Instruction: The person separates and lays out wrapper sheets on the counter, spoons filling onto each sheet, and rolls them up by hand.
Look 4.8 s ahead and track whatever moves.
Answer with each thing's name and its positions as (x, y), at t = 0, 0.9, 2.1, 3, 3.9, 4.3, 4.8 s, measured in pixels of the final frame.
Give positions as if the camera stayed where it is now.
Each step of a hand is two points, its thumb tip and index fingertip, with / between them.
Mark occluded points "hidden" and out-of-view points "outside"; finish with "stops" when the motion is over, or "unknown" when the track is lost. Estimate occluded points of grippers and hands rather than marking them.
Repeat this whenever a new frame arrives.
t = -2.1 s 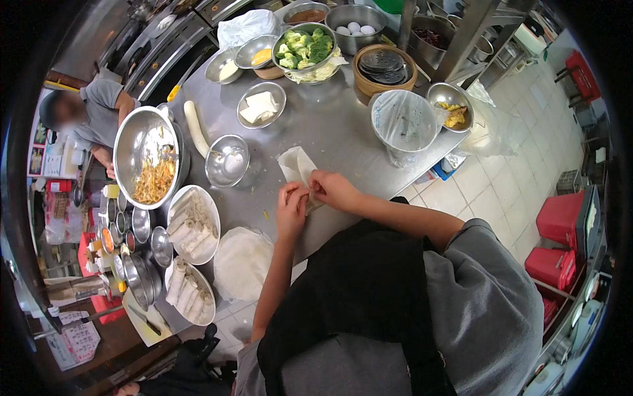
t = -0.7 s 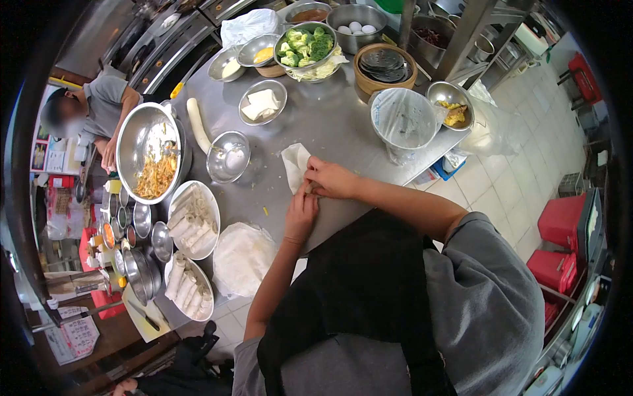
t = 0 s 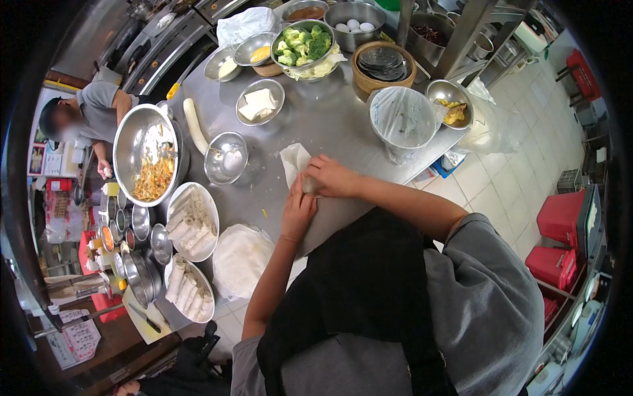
left hand: (313, 197)/(308, 195) (308, 191)/(306, 186) (298, 177)/(297, 178) (304, 188)/(296, 175) (305, 185)/(297, 170) (293, 175)/(291, 168) (301, 183)/(295, 170)
right hand: (319, 191)/(307, 176) (323, 195)/(316, 184) (316, 181)/(309, 170) stops

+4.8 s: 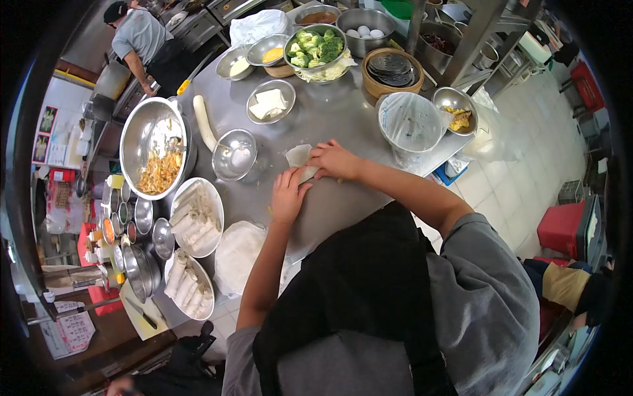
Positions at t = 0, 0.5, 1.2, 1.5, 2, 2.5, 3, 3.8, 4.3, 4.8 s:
right hand: (319, 179)/(308, 166) (318, 173)/(306, 161) (255, 152)/(246, 154) (239, 154)/(236, 162) (308, 158)/(294, 161) (241, 148)/(236, 155) (284, 137)/(273, 151) (330, 143)/(312, 156) (241, 160)/(240, 164) (320, 151)/(305, 160)

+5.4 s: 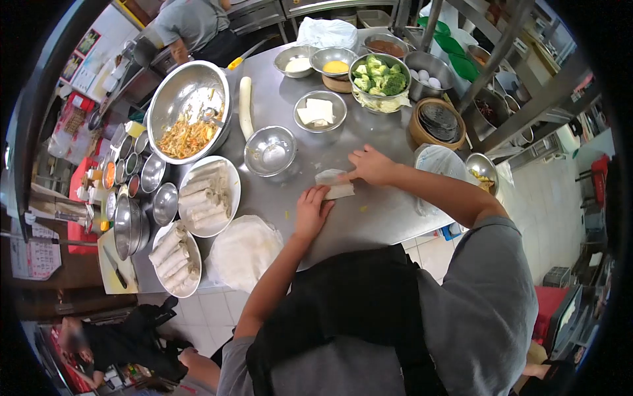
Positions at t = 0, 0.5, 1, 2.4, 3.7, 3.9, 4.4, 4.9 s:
white spring roll: (336, 187) (333, 189) (335, 185) (329, 176) (320, 168) (297, 173) (228, 188) (229, 190)
left hand: (332, 203)/(328, 189) (333, 199)/(329, 185) (335, 195)/(334, 181) (326, 184)/(324, 171) (317, 183)/(308, 164) (283, 221)/(271, 207) (257, 271)/(245, 263) (235, 284)/(225, 293)
right hand: (356, 176)/(341, 182) (346, 197)/(337, 184) (344, 193)/(334, 181) (343, 183)/(336, 172) (334, 178)/(328, 162) (296, 180)/(296, 167) (218, 191)/(230, 169) (225, 195)/(233, 187)

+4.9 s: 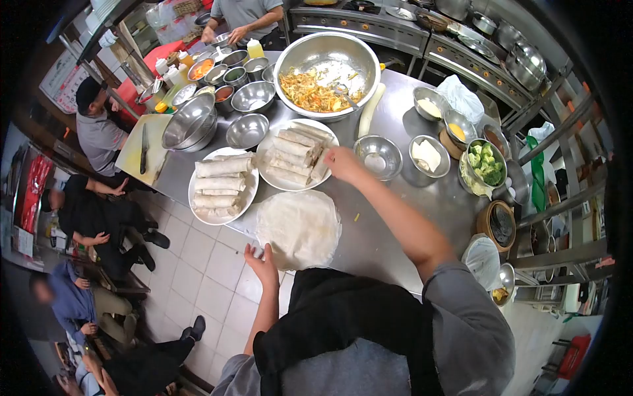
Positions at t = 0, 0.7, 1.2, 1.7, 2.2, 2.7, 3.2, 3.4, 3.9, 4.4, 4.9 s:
round thin wrapper sheet: (299, 229) (297, 232) (299, 232) (327, 223) (424, 224) (438, 202) (403, 234) (404, 224) (404, 225) (435, 219) (420, 215)
left hand: (267, 244)/(248, 245) (262, 242)/(259, 245) (298, 238)/(288, 214) (296, 238)/(301, 206) (403, 223)/(410, 178) (407, 205)/(414, 197) (372, 250)/(378, 245) (377, 225)/(375, 214) (377, 226)/(375, 210) (416, 214)/(417, 195) (382, 234)/(389, 230)
right hand: (320, 164)/(329, 163) (323, 210)/(325, 199) (314, 222)/(316, 216) (358, 191)/(342, 177) (431, 211)/(416, 196) (468, 220)/(467, 209) (422, 264)/(422, 261) (429, 243)/(431, 239) (423, 247)/(426, 240) (441, 211)/(441, 206) (440, 253)/(435, 245)

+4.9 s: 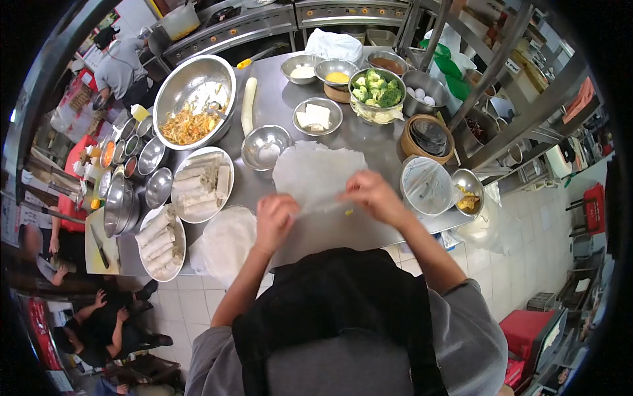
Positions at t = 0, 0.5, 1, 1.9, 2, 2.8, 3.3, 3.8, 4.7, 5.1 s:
round thin wrapper sheet: (318, 178) (318, 196) (317, 194) (321, 199) stops
metal spoon: (215, 109) (215, 109) (215, 109) (207, 106) (206, 102) (198, 100) (189, 112) (201, 109) (205, 105) (201, 110)
left hand: (291, 216)/(293, 209) (301, 218)/(296, 210) (306, 216)/(306, 198) (257, 233)/(257, 222) (254, 236)/(254, 225) (248, 235)/(251, 224) (247, 238)/(249, 229) (249, 237)/(252, 227) (256, 244)/(259, 234) (256, 242)/(258, 233)
right hand: (354, 203)/(342, 198) (337, 199)/(335, 190) (339, 196)/(339, 193) (215, 112)/(218, 112) (214, 107)/(216, 106) (208, 92)/(207, 94) (196, 113)/(198, 113) (207, 109)/(210, 111) (214, 101)/(217, 101) (207, 111)/(210, 112)

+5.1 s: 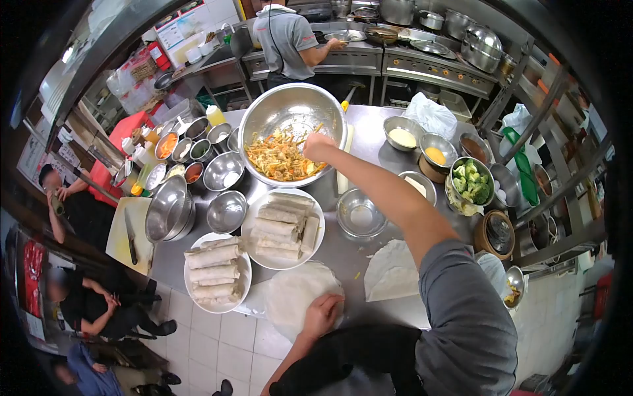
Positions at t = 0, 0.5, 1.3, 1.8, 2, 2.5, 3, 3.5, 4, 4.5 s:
metal spoon: (300, 147) (307, 140) (296, 145) (301, 142) (304, 137) (403, 209) (420, 273) (422, 277) (436, 279) (446, 263)
portion of shredded vegetable filling: hidden hidden hidden (285, 139) (290, 134) (388, 207) (406, 272) (407, 279) (412, 280) (405, 276)
left hand: (336, 307)/(342, 300) (335, 312)/(342, 305) (336, 309)/(343, 302) (340, 311)/(346, 305) (345, 310)/(351, 305) (373, 304)/(377, 297) (390, 304)/(396, 289) (393, 293)/(391, 266) (396, 286)/(404, 270) (399, 285)/(400, 272)
right hand: (308, 151)/(309, 152) (321, 137)/(317, 139) (305, 151)/(302, 149) (314, 145)/(307, 144) (320, 140)/(312, 138) (429, 215)/(417, 211) (438, 279)/(430, 273) (440, 286)/(433, 277) (456, 290)/(449, 283) (463, 274)/(456, 267)

